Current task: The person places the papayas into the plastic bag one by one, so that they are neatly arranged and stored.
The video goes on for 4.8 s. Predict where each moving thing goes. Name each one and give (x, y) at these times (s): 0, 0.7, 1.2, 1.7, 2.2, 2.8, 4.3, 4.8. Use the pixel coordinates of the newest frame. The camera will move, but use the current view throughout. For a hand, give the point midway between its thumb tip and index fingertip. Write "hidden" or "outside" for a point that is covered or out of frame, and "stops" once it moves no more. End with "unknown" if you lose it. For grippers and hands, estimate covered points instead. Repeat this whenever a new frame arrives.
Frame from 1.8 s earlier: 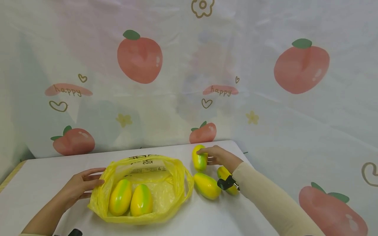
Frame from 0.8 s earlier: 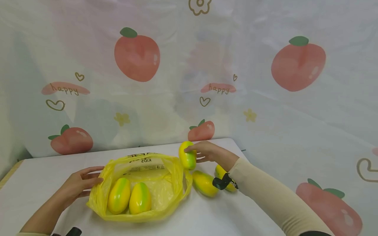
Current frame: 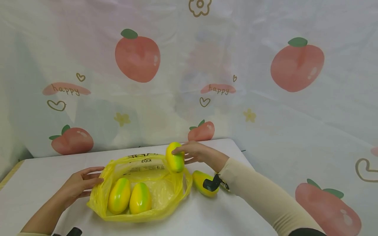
yellow-green papaya: (175, 158) (160, 163) (150, 168) (145, 173) (141, 174) (139, 171) (136, 172) (135, 173)
right hand: (182, 151) (167, 157) (158, 161) (153, 166) (150, 167) (149, 164) (145, 165) (144, 167)

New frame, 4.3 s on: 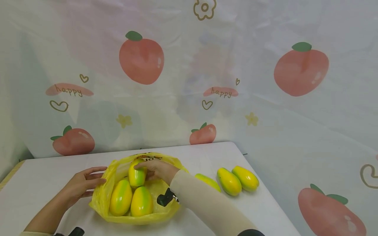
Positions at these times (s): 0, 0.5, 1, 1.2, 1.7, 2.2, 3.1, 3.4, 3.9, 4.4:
right hand: (146, 167) (146, 169) (148, 168) (151, 168) (164, 163) (204, 148) (250, 153) (251, 158) (252, 167) (253, 171)

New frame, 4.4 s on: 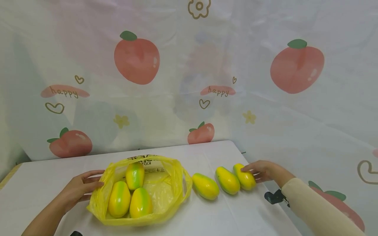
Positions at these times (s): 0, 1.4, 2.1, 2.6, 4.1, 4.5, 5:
yellow-green papaya: (245, 177) (244, 170) (236, 163) (231, 161) (192, 163) (181, 168) (170, 171)
right hand: (251, 169) (252, 165) (242, 161) (236, 158) (199, 158) (187, 163) (177, 166)

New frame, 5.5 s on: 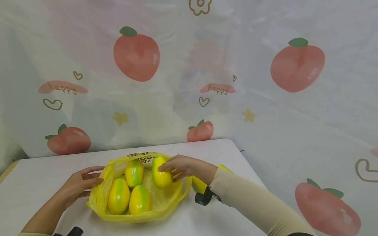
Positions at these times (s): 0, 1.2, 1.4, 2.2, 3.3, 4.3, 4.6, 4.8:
yellow-green papaya: (162, 172) (155, 177) (155, 178) (152, 179) stops
right hand: (168, 168) (164, 171) (163, 172) (161, 173) (186, 160) (235, 159) (238, 165) (238, 168)

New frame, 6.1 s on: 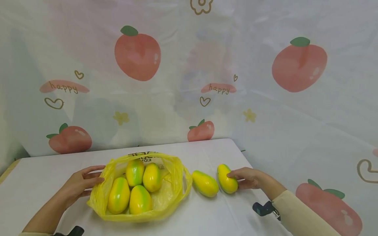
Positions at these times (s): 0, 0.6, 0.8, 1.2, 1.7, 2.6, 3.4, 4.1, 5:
yellow-green papaya: (227, 178) (227, 178) (227, 178) (227, 173) (219, 167) (184, 165) (167, 178) (166, 190) (165, 192)
right hand: (236, 176) (236, 177) (236, 176) (235, 170) (227, 164) (193, 160) (176, 174) (174, 187) (178, 188)

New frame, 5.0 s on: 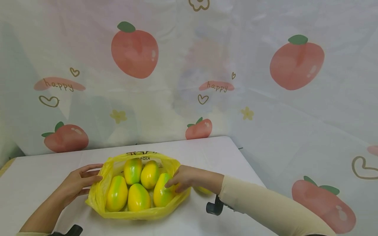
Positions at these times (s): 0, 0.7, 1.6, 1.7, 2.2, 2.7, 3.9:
yellow-green papaya: (203, 189) (203, 189) (204, 181) (204, 181) (204, 182) (205, 182) (180, 162)
right hand: (177, 187) (207, 161) (211, 173) (211, 174) (211, 178) (212, 178) (186, 156)

